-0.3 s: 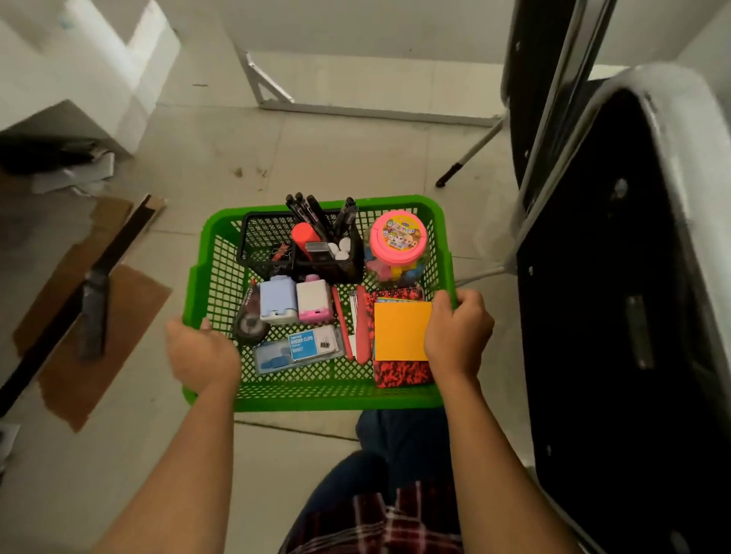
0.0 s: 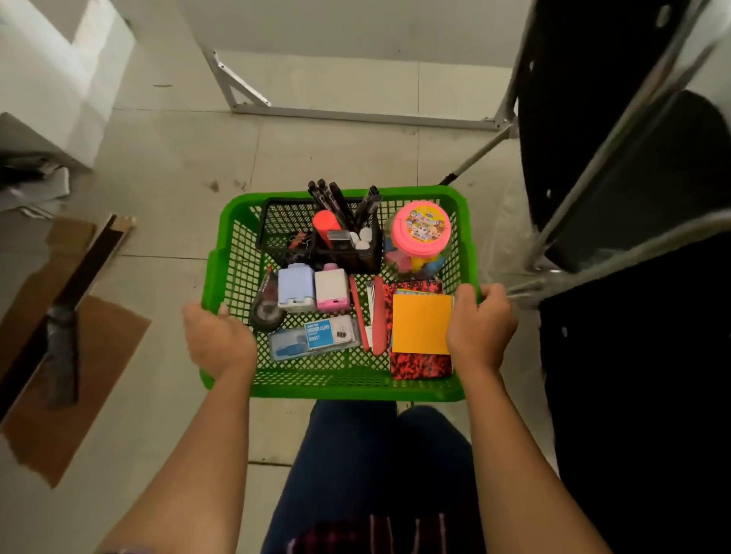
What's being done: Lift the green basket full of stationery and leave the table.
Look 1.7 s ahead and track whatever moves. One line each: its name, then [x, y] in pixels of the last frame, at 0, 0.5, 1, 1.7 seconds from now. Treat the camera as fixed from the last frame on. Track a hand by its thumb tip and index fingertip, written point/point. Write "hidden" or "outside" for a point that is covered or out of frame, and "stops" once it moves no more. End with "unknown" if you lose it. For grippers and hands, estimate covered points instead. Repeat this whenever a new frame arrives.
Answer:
green basket of stationery: [342, 294] [314, 143] [329, 101] [347, 137]
left hand: [215, 307]/[201, 309] [218, 146]/[210, 151] [263, 103]/[259, 106] [301, 135]/[299, 136]
right hand: [472, 288]/[468, 296] [414, 133]/[414, 143] [395, 98]/[392, 104] [395, 136]/[393, 141]

